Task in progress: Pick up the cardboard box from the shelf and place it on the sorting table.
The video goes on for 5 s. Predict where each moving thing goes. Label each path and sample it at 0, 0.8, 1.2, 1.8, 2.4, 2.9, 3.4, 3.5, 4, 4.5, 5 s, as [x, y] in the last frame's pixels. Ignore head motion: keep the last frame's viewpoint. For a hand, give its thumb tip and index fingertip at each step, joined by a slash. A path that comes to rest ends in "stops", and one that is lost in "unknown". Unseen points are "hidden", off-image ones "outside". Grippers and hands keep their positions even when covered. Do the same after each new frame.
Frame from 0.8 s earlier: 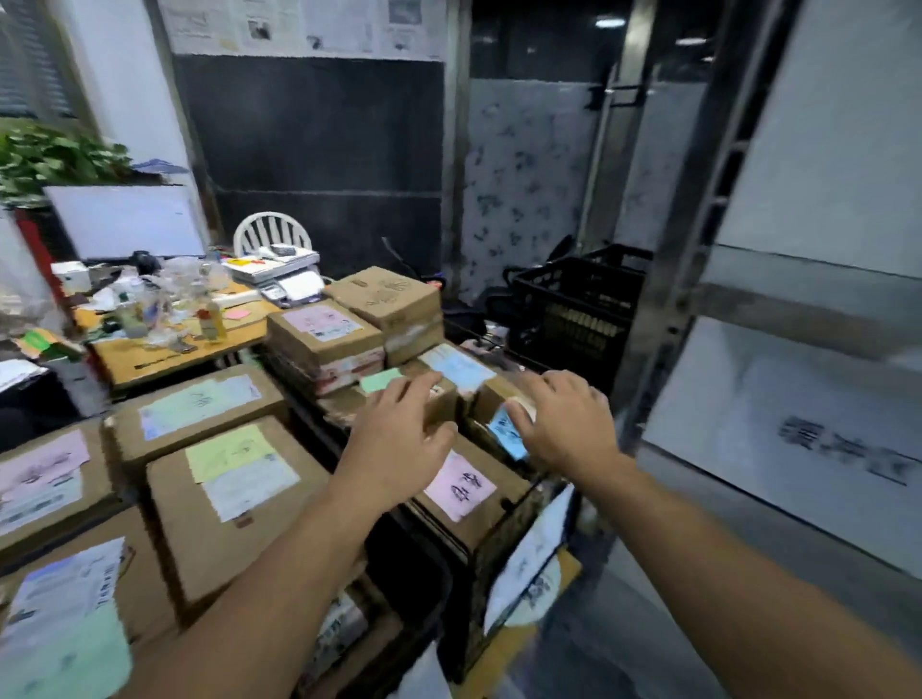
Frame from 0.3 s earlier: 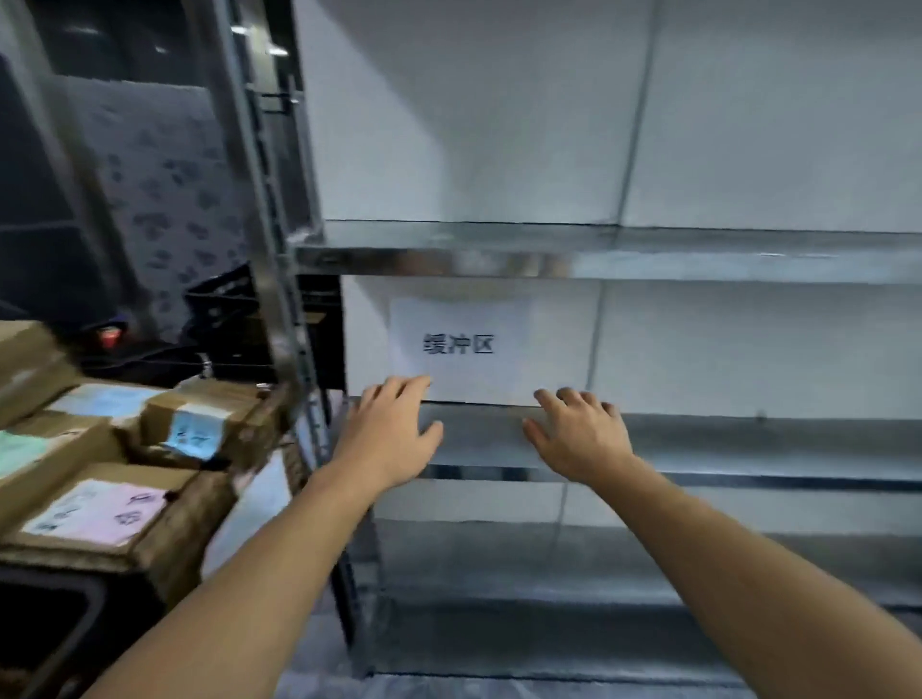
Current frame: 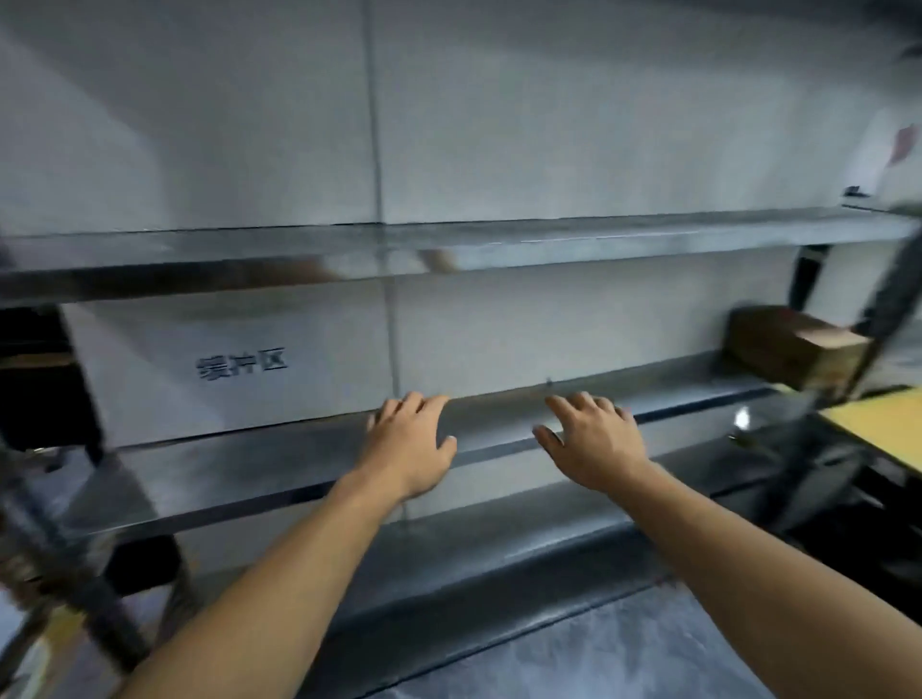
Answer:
cardboard box with red print: [794, 347] [794, 347] [794, 347] [808, 343] [784, 343] [721, 370] [667, 438] [657, 446] [535, 544] [375, 573] [41, 604]
left hand: [454, 428]/[444, 390] [783, 407]/[778, 382] [815, 359]/[813, 342] [816, 343]/[799, 326] [827, 338]/[803, 326] [815, 370]/[740, 375] [786, 470]/[742, 462] [754, 510]/[734, 495] [654, 582]/[602, 628] [470, 592]/[419, 645] [144, 659]/outside
right hand: [533, 426]/[549, 403] [870, 428]/[885, 417] [871, 374]/[888, 370] [856, 322]/[854, 320] [836, 331]/[826, 325] [792, 363]/[770, 358] [770, 441]/[709, 418] [776, 444]/[708, 426] [619, 488]/[598, 485] [489, 497]/[421, 478] [172, 560]/[140, 493]

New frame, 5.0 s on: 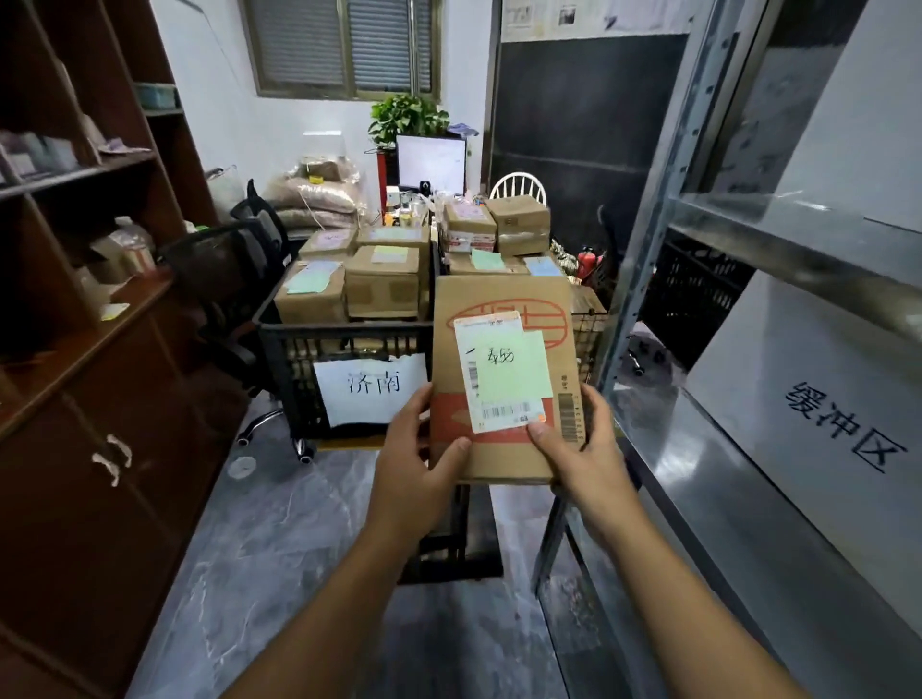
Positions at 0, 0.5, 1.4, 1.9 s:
cardboard box with red print: [506, 380] [502, 221] [503, 251] [490, 248]
left hand: [466, 436]/[430, 383] [467, 248]/[450, 216] [488, 260]/[469, 238] [473, 252]/[464, 229]
right hand: [528, 423]/[568, 379] [536, 234]/[557, 213] [529, 252]/[547, 241] [531, 254]/[559, 246]

